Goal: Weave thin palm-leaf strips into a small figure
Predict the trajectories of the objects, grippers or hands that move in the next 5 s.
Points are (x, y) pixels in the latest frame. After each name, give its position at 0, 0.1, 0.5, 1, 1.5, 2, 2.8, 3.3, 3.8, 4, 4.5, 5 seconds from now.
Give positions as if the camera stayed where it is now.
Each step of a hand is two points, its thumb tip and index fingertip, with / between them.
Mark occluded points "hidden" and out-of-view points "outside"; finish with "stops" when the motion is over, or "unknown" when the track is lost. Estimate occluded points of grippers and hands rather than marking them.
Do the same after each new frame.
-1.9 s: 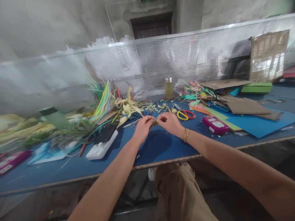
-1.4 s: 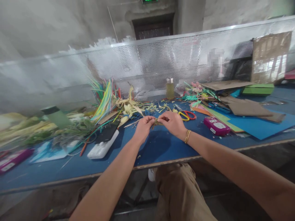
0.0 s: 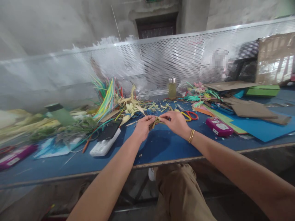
left hand: (157, 119)/(156, 119) (158, 119)/(157, 119) (159, 120)/(159, 120) (159, 122)/(158, 120) (161, 122)/(160, 120) (162, 124)/(159, 121) (161, 123)/(159, 120) (160, 121)/(160, 120) (157, 117)/(156, 117) (158, 119)/(157, 118) (154, 114)/(155, 115) (152, 114)/(151, 118)

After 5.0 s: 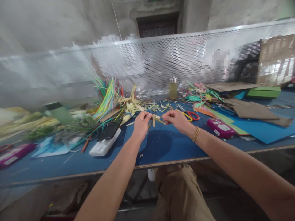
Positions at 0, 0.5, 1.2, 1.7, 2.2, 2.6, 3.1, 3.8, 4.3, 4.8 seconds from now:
small woven palm-leaf figure: (154, 118) (158, 122) (160, 119) (154, 116) (154, 117) (154, 118) (158, 117) (158, 125) (155, 120) (155, 120)
left hand: (152, 114)/(151, 118) (157, 118)/(157, 121) (159, 120)/(161, 121) (158, 116)/(156, 111) (158, 117)/(154, 112) (156, 117)/(153, 113) (158, 118)/(158, 117) (162, 121)/(162, 126) (160, 119)/(158, 122) (159, 121)/(156, 125)
right hand: (162, 117)/(164, 119) (158, 125)/(163, 121) (163, 118)/(162, 117) (166, 112)/(170, 111) (157, 121)/(159, 126) (156, 126)/(157, 127) (165, 109)/(166, 117) (162, 115)/(164, 119) (161, 119)/(164, 126) (162, 120)/(163, 124)

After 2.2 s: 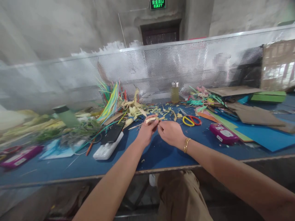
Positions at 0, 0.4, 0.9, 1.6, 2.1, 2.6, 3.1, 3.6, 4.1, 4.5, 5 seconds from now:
small woven palm-leaf figure: (156, 122) (156, 123) (159, 122) (160, 130) (157, 125) (157, 124) (163, 124) (164, 128) (157, 127) (158, 126) (157, 123)
left hand: (159, 122)/(156, 117) (158, 122)/(155, 117) (160, 122)/(160, 122) (163, 126)/(164, 131) (161, 124)/(160, 126) (161, 126)/(158, 129) (164, 125)/(162, 122) (167, 131)/(164, 132) (157, 121)/(155, 123) (160, 125)/(158, 119) (160, 126)/(158, 117)
right hand: (159, 126)/(161, 130) (158, 131)/(159, 131) (166, 114)/(168, 122) (163, 120)/(166, 123) (163, 123)/(165, 130) (163, 124)/(165, 128) (162, 122)/(164, 123) (162, 123)/(163, 125) (160, 126)/(159, 124) (161, 126)/(158, 125) (159, 126)/(162, 126)

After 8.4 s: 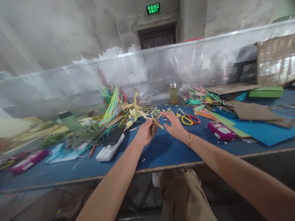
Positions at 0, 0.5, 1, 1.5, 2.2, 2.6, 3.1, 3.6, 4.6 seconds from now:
small woven palm-leaf figure: (154, 122) (157, 125) (153, 120) (157, 126) (155, 128) (157, 125) (158, 126) stops
left hand: (154, 119)/(155, 120) (157, 121)/(157, 123) (158, 122)/(153, 119) (158, 122)/(157, 123) (158, 127)/(156, 127) (159, 124)/(158, 124) (159, 125)/(161, 126) (164, 129)/(162, 128) (162, 126)/(161, 126)
right hand: (165, 124)/(160, 113) (161, 125)/(156, 123) (166, 124)/(161, 118) (160, 125)/(161, 127) (161, 127)/(163, 130) (163, 124)/(163, 126) (164, 121)/(161, 120) (160, 123)/(160, 125) (162, 118)/(162, 120)

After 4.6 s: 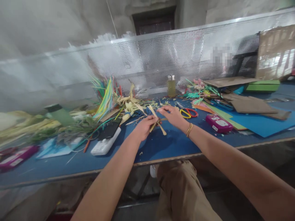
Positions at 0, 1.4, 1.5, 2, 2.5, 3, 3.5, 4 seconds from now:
left hand: (160, 119)/(159, 120) (156, 120)/(154, 119) (156, 119)/(154, 118) (157, 118)/(154, 112) (158, 119)/(158, 114) (155, 120)/(156, 117) stops
right hand: (160, 111)/(159, 114) (160, 116)/(159, 119) (160, 116)/(159, 118) (160, 115)/(162, 114) (160, 118)/(160, 119) (161, 116)/(162, 120) (161, 117)/(162, 119) (159, 118)/(157, 119)

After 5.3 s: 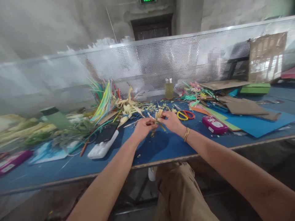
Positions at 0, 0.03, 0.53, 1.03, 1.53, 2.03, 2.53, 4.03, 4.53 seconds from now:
left hand: (160, 126)/(157, 124) (160, 126)/(157, 125) (159, 120)/(157, 124) (160, 121)/(160, 126) (159, 119)/(160, 128) (154, 116)/(156, 124) (155, 117)/(153, 127) (159, 121)/(158, 128) (161, 125)/(160, 131)

